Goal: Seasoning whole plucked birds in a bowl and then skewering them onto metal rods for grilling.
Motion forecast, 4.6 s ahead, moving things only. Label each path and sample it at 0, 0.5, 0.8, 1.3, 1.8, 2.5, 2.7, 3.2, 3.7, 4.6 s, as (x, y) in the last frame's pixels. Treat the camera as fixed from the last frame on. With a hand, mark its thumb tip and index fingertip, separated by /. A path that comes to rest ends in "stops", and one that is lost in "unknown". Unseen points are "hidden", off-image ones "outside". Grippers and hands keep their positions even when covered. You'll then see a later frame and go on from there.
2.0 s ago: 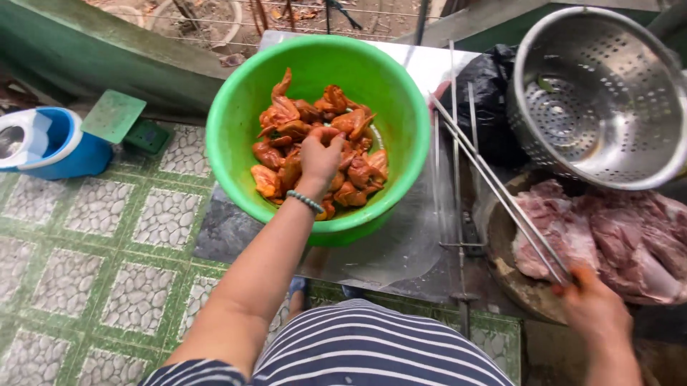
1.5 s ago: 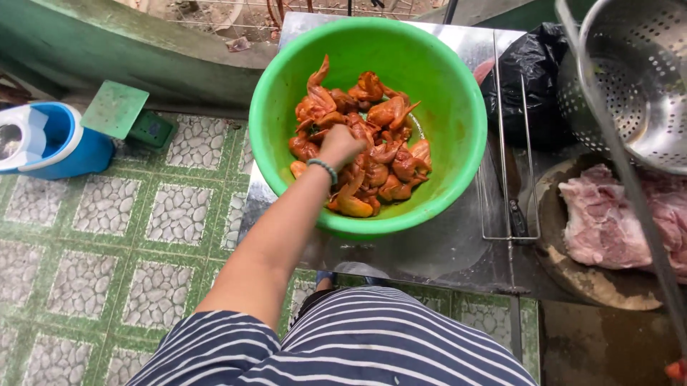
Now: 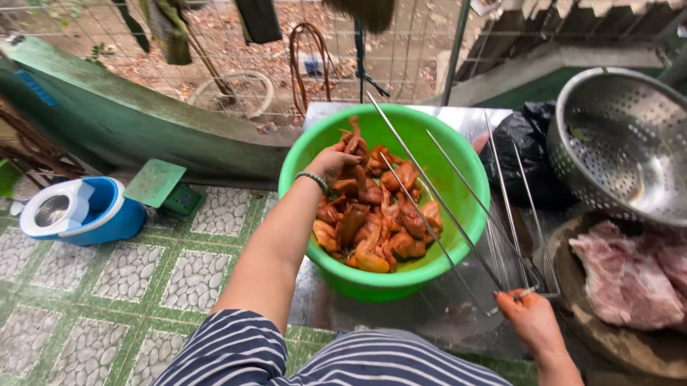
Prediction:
three-pronged metal skewer: (451, 217) (445, 229) (444, 229) (443, 233) (430, 220) (461, 195) (465, 191) (438, 218) stops
marinated whole bird: (348, 153) (323, 118) (325, 113) (341, 129) (370, 160) (439, 168) (439, 171) (407, 198) stops
marinated whole bird: hidden hidden hidden hidden hidden hidden hidden (326, 102) (318, 91) (320, 89)
left hand: (361, 161)/(362, 153) (329, 122)/(327, 109) (329, 123)/(330, 103) (344, 129)/(352, 118) (370, 175)/(382, 159) (402, 221)/(425, 211) (409, 195)/(411, 184) (317, 90)/(328, 95) (311, 84)/(313, 81) (315, 81)/(318, 78)
right hand: (498, 294)/(504, 307) (507, 306)/(519, 305) (506, 304)/(518, 304) (502, 308)/(518, 312) (485, 296)/(500, 310) (493, 281)/(502, 307) (503, 287)/(511, 303) (508, 306)/(525, 318) (509, 301)/(528, 313) (515, 305)/(536, 316)

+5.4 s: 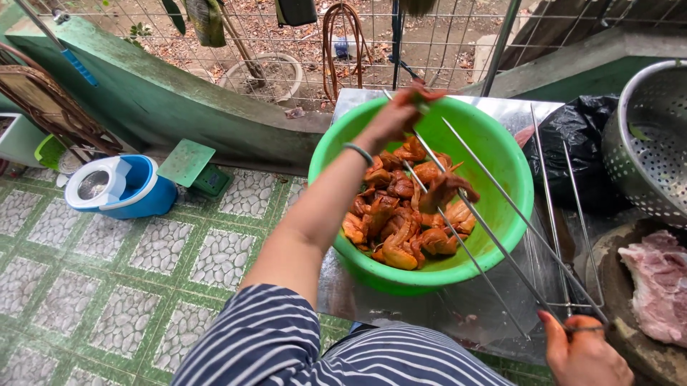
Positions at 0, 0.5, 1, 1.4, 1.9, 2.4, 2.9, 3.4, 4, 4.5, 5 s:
three-pronged metal skewer: (480, 220) (477, 218) (479, 211) (489, 204) (492, 197) (487, 209) (486, 211) (481, 211) (478, 215) (476, 207) (474, 175)
marinated whole bird: (445, 191) (443, 193) (451, 193) (464, 190) (469, 185) (462, 195) (461, 197) (456, 200) (452, 203) (451, 194) (466, 192)
marinated whole bird: (413, 102) (449, 128) (479, 165) (490, 169) (495, 164) (484, 171) (483, 172) (477, 174) (471, 178) (472, 170) (491, 158)
marinated whole bird: hidden hidden hidden hidden (371, 156) (391, 114) (400, 93) (397, 82) (399, 92) (432, 141) (457, 161)
left hand: (413, 105)/(419, 88) (449, 131)/(458, 117) (474, 161)/(475, 128) (371, 179)/(372, 169) (376, 197)/(381, 174) (404, 117)/(397, 119) (404, 99)/(398, 86) (399, 84)/(394, 73) (397, 97)/(399, 87) (415, 152)/(430, 134) (445, 177)/(457, 152)
right hand: (548, 321)/(576, 336) (539, 312)/(567, 325) (525, 301)/(542, 324) (526, 299)/(538, 333) (526, 298)/(535, 326) (531, 304)/(541, 325) (533, 305)/(540, 324) (530, 307)/(542, 320) (532, 307)/(547, 323) (528, 298)/(540, 319) (521, 260)/(525, 292)

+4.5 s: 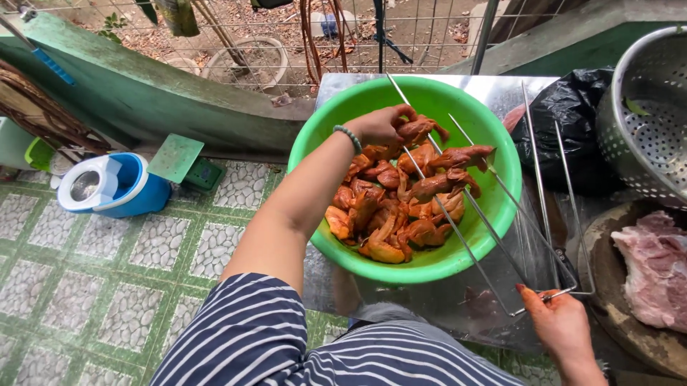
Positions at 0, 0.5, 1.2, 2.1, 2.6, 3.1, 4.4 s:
three-pronged metal skewer: (468, 196) (463, 165) (460, 142) (448, 142) (422, 145) (402, 166) (421, 176)
marinated whole bird: (442, 184) (456, 183) (474, 225) (471, 236) (481, 261) (476, 263) (472, 267)
marinated whole bird: (464, 158) (481, 147) (514, 185) (511, 196) (525, 216) (502, 220) (495, 223)
marinated whole bird: (420, 130) (444, 153) (459, 192) (461, 201) (465, 227) (451, 232) (445, 236)
marinated whole bird: hidden hidden hidden (354, 154) (284, 63) (243, 26) (380, 67)
left hand: (403, 143)/(417, 122) (432, 171)/(444, 143) (435, 163)/(432, 131) (356, 151)/(366, 151) (276, 43)/(281, 43) (233, 9)/(238, 15) (385, 78)/(386, 63)
right hand: (522, 290)/(535, 310) (513, 254)/(518, 287) (526, 202)/(486, 207) (512, 218)/(505, 227) (524, 242)/(509, 241) (508, 241)/(498, 234) (499, 247)/(499, 259)

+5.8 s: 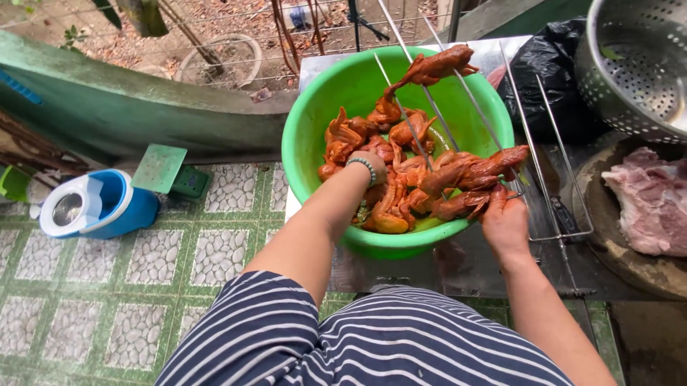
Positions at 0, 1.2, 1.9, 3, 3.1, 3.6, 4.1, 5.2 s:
three-pronged metal skewer: (441, 119) (435, 103) (413, 122) (409, 130) (409, 129) (415, 134) (412, 127) (421, 124)
marinated whole bird: (466, 204) (463, 207) (464, 212) (467, 222) (467, 222) (465, 219) (464, 215) (456, 210)
marinated whole bird: (498, 164) (500, 168) (490, 169) (491, 176) (491, 176) (489, 176) (487, 174) (484, 170)
marinated whole bird: (448, 175) (451, 176) (440, 190) (447, 198) (446, 198) (443, 196) (443, 193) (436, 187)
marinated whole bird: (438, 66) (440, 63) (403, 78) (404, 91) (404, 90) (406, 89) (408, 89) (418, 79)
marinated whole bird: hidden (346, 114) (297, 14) outside outside (311, 17) (349, 66) (377, 86)
left hand: (380, 176)/(378, 168) (337, 98)/(347, 98) (310, 27)/outside (268, 16)/outside (269, 15)/outside (301, 39)/(310, 2) (344, 89)/(353, 50) (352, 170)/(333, 168)
right hand: (497, 185)/(485, 194) (499, 189)/(492, 198) (497, 193)/(494, 207) (497, 200)/(493, 202) (497, 200)/(492, 203) (496, 198)/(492, 207) (497, 193)/(492, 208) (490, 188)/(488, 205)

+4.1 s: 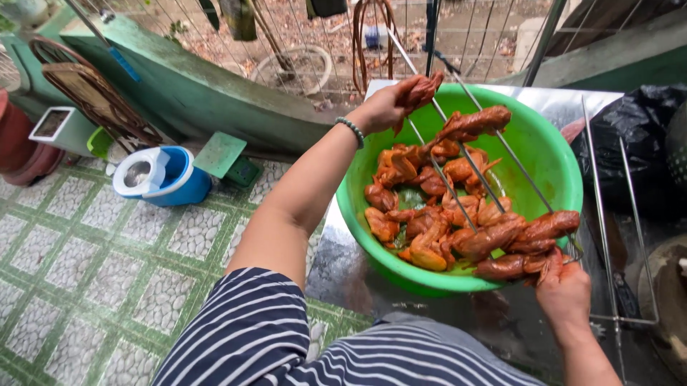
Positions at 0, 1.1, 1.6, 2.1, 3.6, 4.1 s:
three-pronged metal skewer: (471, 163) (482, 162) (481, 157) (455, 164) (456, 177) (458, 178)
marinated whole bird: (511, 266) (503, 259) (507, 260) (506, 271) (503, 278) (503, 277)
marinated whole bird: (492, 237) (486, 230) (488, 229) (490, 245) (485, 251) (486, 251)
marinated whole bird: (474, 124) (488, 117) (491, 113) (461, 129) (458, 136) (460, 136)
marinated whole bird: (419, 94) (442, 117) (444, 113) (415, 137) (411, 144) (413, 142)
marinated whole bird: hidden (382, 188) (374, 127) (337, 41) (343, 29) (358, 15)
left hand: (409, 116)/(426, 79) (399, 193)/(381, 187) (381, 125)/(381, 118) (343, 27)/(340, 24) (354, 8)/(343, 9) (372, 6)/outside
right hand: (554, 251)/(545, 266) (548, 245)/(541, 261) (550, 246)/(544, 267) (547, 254)/(543, 260) (543, 260)/(538, 268) (542, 260)/(536, 272)

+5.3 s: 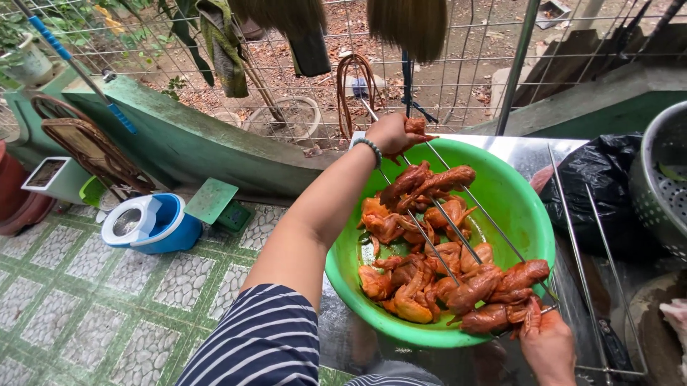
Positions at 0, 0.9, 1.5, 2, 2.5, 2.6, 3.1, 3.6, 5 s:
three-pronged metal skewer: (449, 220) (461, 222) (471, 213) (482, 206) (478, 197) (470, 201) (450, 210) (455, 214) (469, 213)
marinated whole bird: (494, 318) (497, 310) (497, 306) (501, 308) (508, 309) (505, 313) (497, 318) (501, 323) (502, 311)
marinated whole bird: (522, 277) (525, 270) (532, 270) (540, 275) (546, 273) (539, 275) (526, 276) (531, 280) (534, 273)
marinated whole bird: (473, 291) (474, 281) (475, 277) (483, 279) (490, 279) (481, 283) (478, 288) (482, 292) (480, 282)
marinated whole bird: (448, 180) (478, 197) (515, 238) (528, 242) (528, 240) (519, 243) (507, 246) (512, 250) (516, 243)
marinated whole bird: (406, 186) (438, 207) (465, 235) (476, 235) (478, 233) (470, 239) (457, 250) (460, 254) (466, 240)
marinated whole bird: (412, 132) (459, 177) (487, 211) (500, 214) (502, 212) (494, 214) (477, 223) (482, 225) (490, 218)
marinated whole bird: hidden hidden hidden (415, 255) (415, 167) (392, 138) (356, 86) (368, 79) (445, 190)
left hand: (429, 140)/(408, 137) (478, 191)/(451, 184) (476, 187)/(471, 167) (423, 267)/(408, 257) (419, 177)/(415, 170) (406, 145)/(400, 136) (364, 98)/(355, 81) (358, 90)/(362, 71) (429, 206)/(440, 178)
right hand: (530, 301)/(529, 318) (533, 293)/(530, 314) (541, 291)/(526, 311) (547, 295)/(528, 304) (550, 295)/(537, 310) (546, 296)/(536, 316) (535, 299)/(523, 311) (537, 303)/(525, 313) (541, 295)/(532, 320)

